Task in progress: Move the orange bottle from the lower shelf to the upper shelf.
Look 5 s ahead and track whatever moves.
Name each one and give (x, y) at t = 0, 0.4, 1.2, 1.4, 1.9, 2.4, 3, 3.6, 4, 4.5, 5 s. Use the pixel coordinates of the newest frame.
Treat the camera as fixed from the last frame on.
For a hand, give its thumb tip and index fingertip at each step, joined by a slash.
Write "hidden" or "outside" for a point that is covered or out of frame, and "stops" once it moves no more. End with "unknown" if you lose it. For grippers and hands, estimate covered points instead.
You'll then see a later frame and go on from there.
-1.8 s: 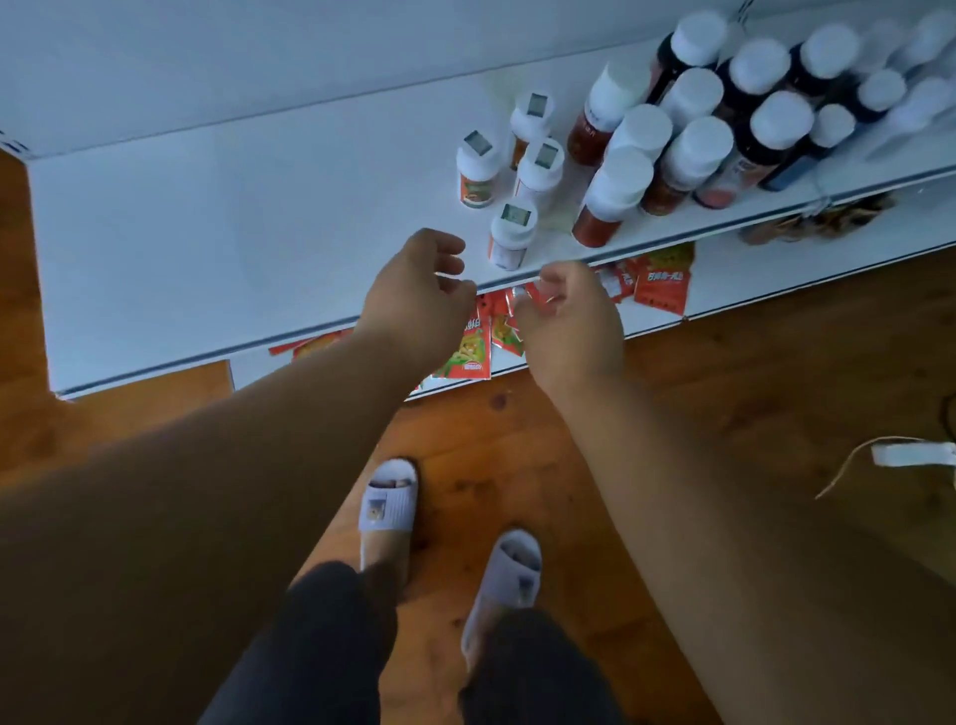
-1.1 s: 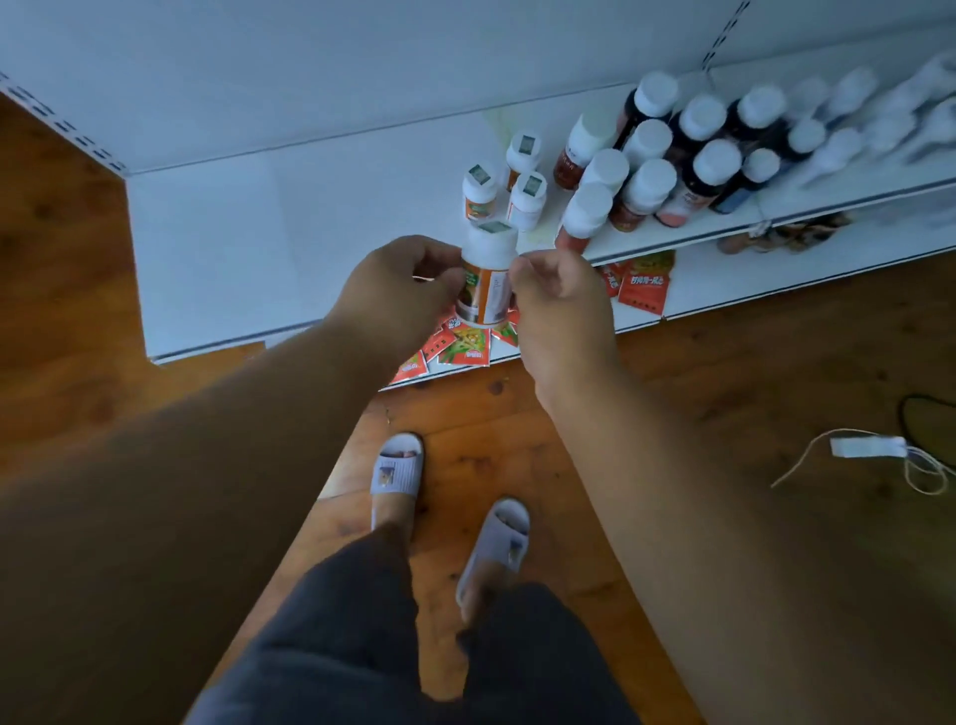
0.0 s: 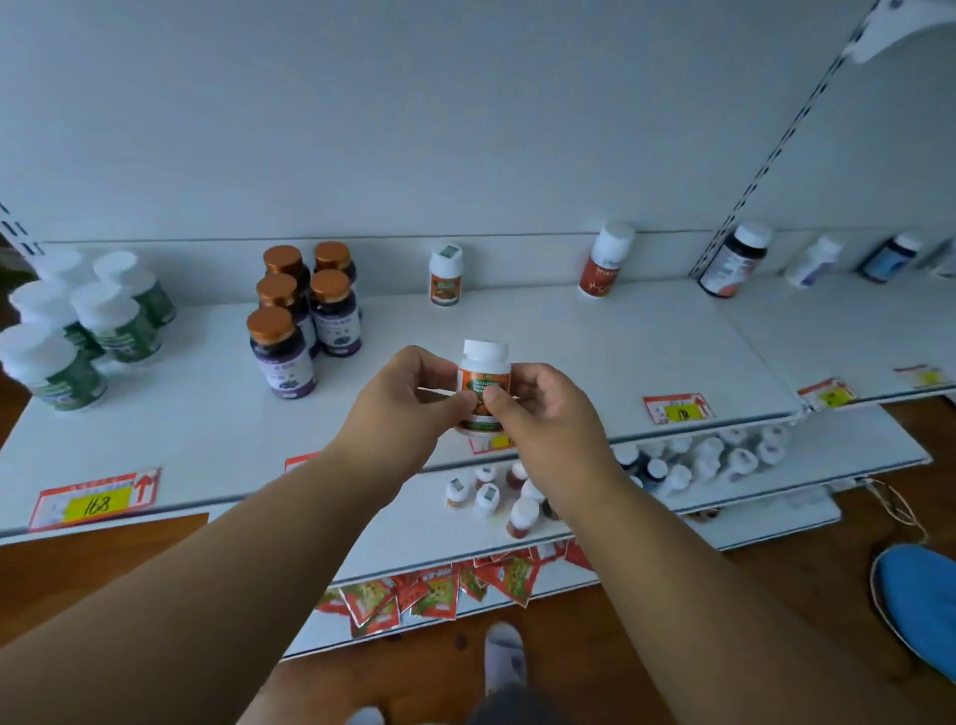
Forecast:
small white bottle with orange label: (484, 386) (500, 306) (481, 275) stops
small white bottle with orange label: (459, 490) (459, 490) (459, 490) (459, 490) (459, 490) (459, 490) (455, 493) (445, 552) (437, 470) (471, 330) (461, 300)
left hand: (469, 399)/(454, 384) (471, 315)/(479, 303) (465, 336)/(470, 308) (459, 374)/(467, 340) (442, 541)/(449, 511) (445, 537)/(441, 519) (462, 498)/(449, 489) (444, 572)/(448, 556) (421, 507)/(427, 473) (468, 354)/(460, 326) (461, 310)/(453, 302)
right hand: (487, 388)/(492, 373) (497, 313)/(505, 291) (488, 309)/(510, 276) (482, 341)/(507, 303) (471, 525)/(480, 491) (470, 533)/(470, 510) (471, 521)/(473, 500) (460, 565)/(465, 549) (450, 457)/(455, 427) (478, 321)/(478, 304) (468, 304)/(473, 292)

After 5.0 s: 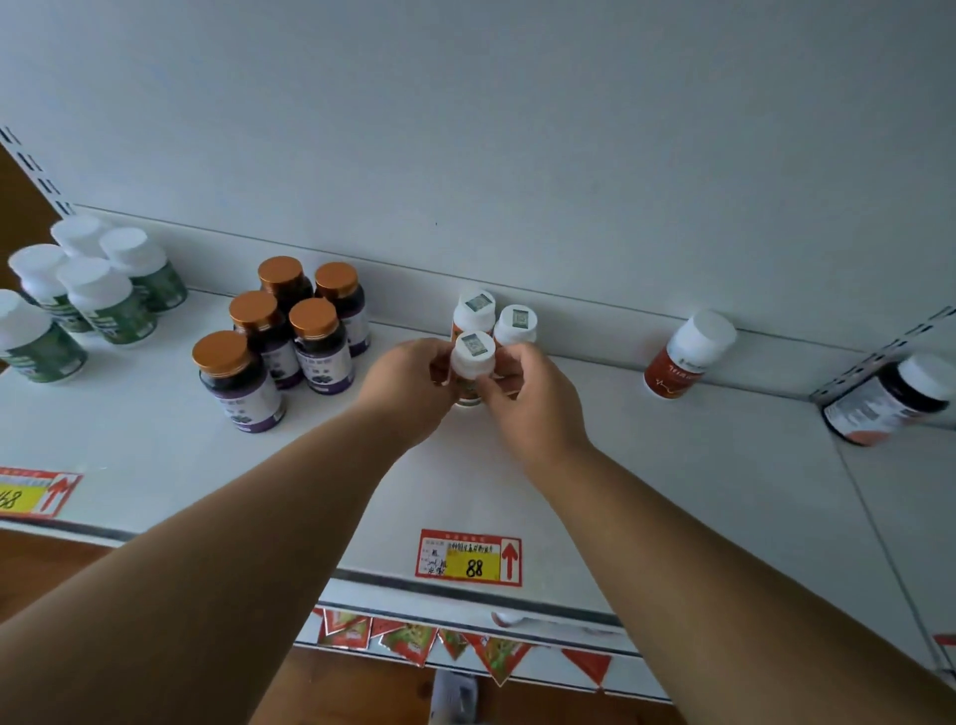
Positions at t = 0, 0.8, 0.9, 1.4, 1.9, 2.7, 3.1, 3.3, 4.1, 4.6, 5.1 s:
small white bottle with orange label: (475, 572) (475, 572) (475, 572) (475, 572) (480, 570) outside outside outside (524, 390) (517, 380) (517, 380)
left hand: (466, 380)/(464, 365) (353, 720)/(373, 665) (370, 706)/(390, 657) (444, 633)/(443, 597) (486, 577)/(478, 551) outside outside outside/(273, 692) (477, 430)/(489, 395) (450, 478)/(470, 437) (363, 722)/(386, 672)
right hand: (475, 376)/(490, 360) (370, 707)/(392, 666) (391, 700)/(412, 663) (465, 638)/(477, 606) (474, 632)/(475, 598) outside outside outside/(295, 688) (514, 409)/(537, 377) (501, 459)/(534, 423) (405, 722)/(432, 672)

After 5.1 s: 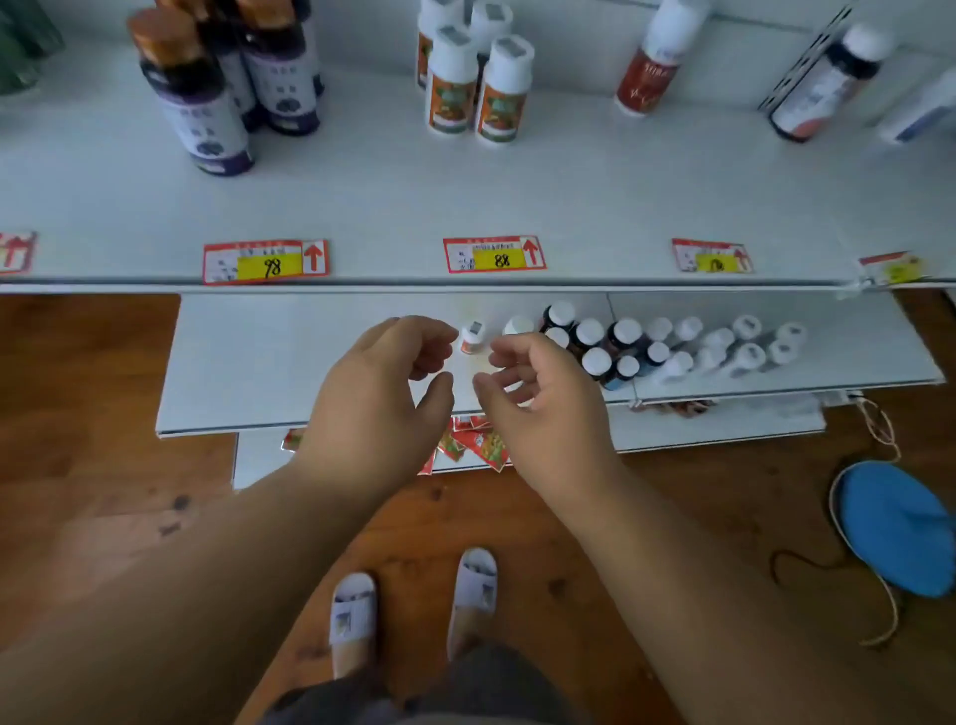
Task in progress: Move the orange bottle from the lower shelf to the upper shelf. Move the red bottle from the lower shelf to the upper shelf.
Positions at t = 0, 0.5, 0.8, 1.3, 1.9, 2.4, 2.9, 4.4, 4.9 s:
small white bottle with orange label: (472, 338) (472, 338) (472, 346) (447, 363) (461, 431) (555, 296) (460, 119) hidden hidden
left hand: (442, 379)/(451, 338) (448, 387)/(447, 369) (477, 346)/(459, 319) (444, 354)/(443, 346) (444, 441)/(443, 413) (521, 334)/(539, 276) (452, 148)/(439, 101) (510, 434)/(513, 396) (497, 391)/(498, 367)
right hand: (476, 376)/(487, 341) (471, 379)/(470, 369) (470, 386)/(472, 368) (446, 383)/(458, 363) (465, 437)/(471, 420) (564, 307)/(567, 272) (460, 141)/(473, 98) (533, 414)/(540, 392) (502, 389)/(510, 389)

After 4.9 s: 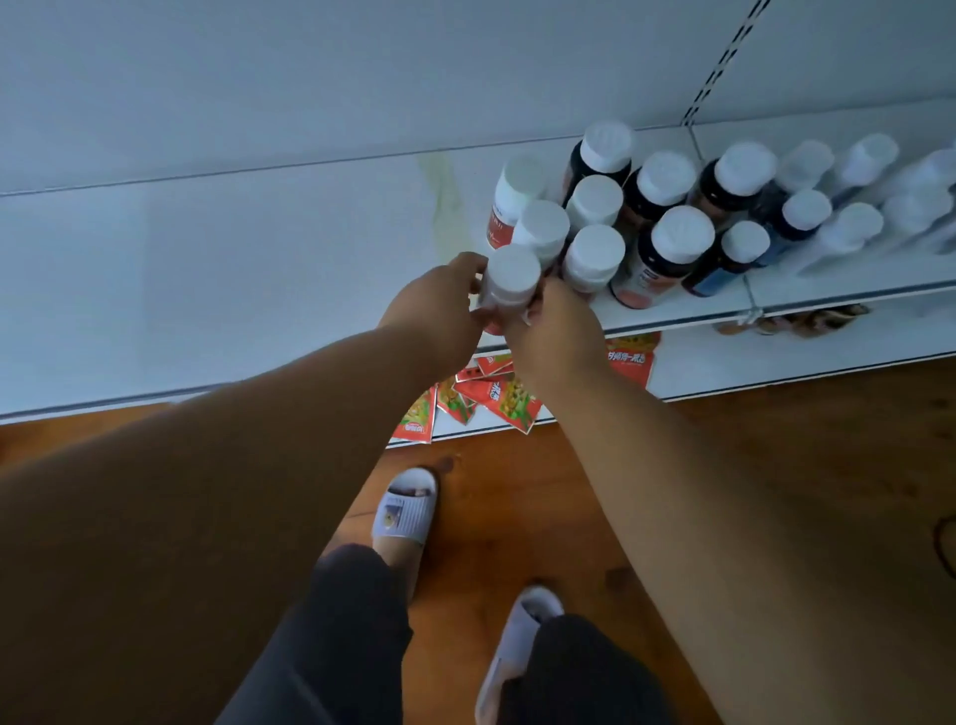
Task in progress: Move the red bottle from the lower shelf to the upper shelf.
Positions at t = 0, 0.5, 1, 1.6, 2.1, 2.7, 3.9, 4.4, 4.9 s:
white bottle with red label: (506, 288) hidden hidden hidden hidden hidden outside stops

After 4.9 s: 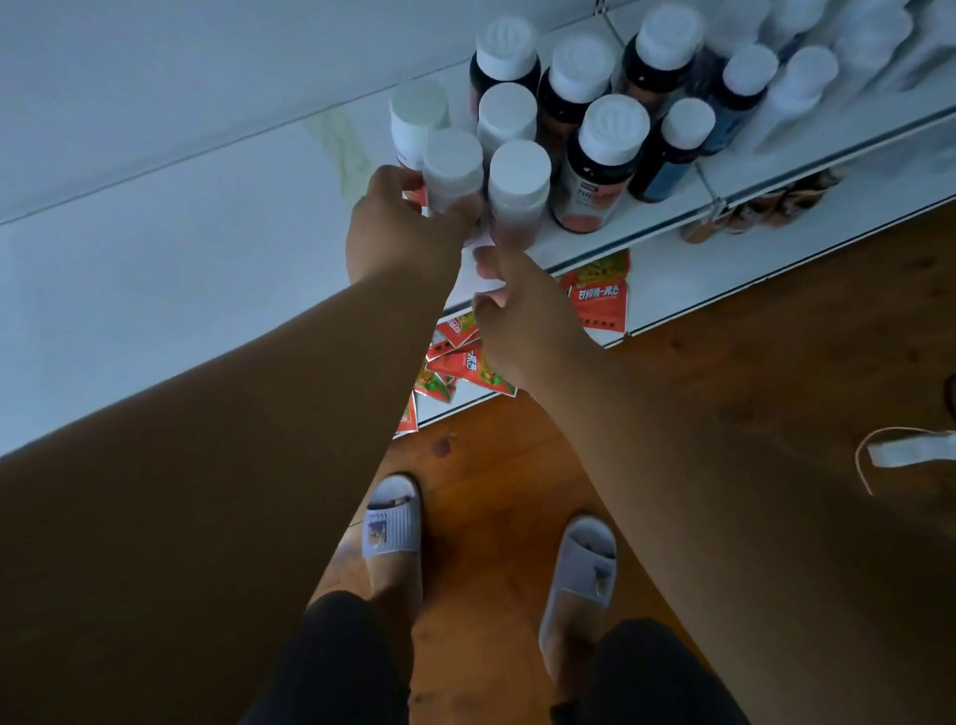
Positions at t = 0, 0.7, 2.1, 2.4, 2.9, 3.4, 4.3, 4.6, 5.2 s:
white bottle with red label: (453, 179) (384, 227) hidden hidden hidden hidden hidden hidden hidden
left hand: (474, 189)/(426, 175) (367, 188)/(388, 238) unknown
right hand: (482, 301)/(476, 254) (428, 296)/(459, 245) unknown

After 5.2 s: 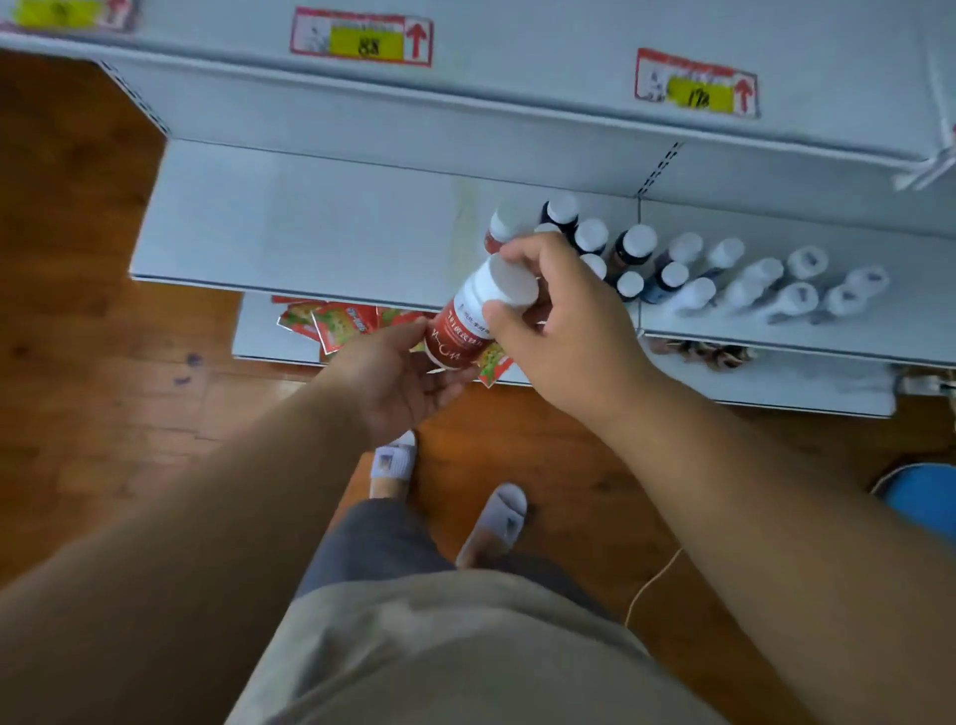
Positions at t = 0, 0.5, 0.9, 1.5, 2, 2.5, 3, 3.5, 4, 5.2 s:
white bottle with red label: (478, 314) (465, 139) outside outside outside stops
white bottle with red label: (503, 230) (503, 230) (503, 230) (503, 230) (503, 230) (503, 230) (503, 230) (503, 223) (459, 283) outside
left hand: (431, 327)/(458, 336) (377, 171)/(439, 223) outside outside outside (533, 97)/(565, 11) (483, 293)/(484, 266) (515, 229)/(509, 195) (460, 253)/(455, 266) outside
right hand: (492, 302)/(503, 260) (514, 18)/outside outside outside outside (567, 80)/outside (507, 285)/(518, 257) (510, 262)/(505, 241) (465, 294)/(474, 284) outside

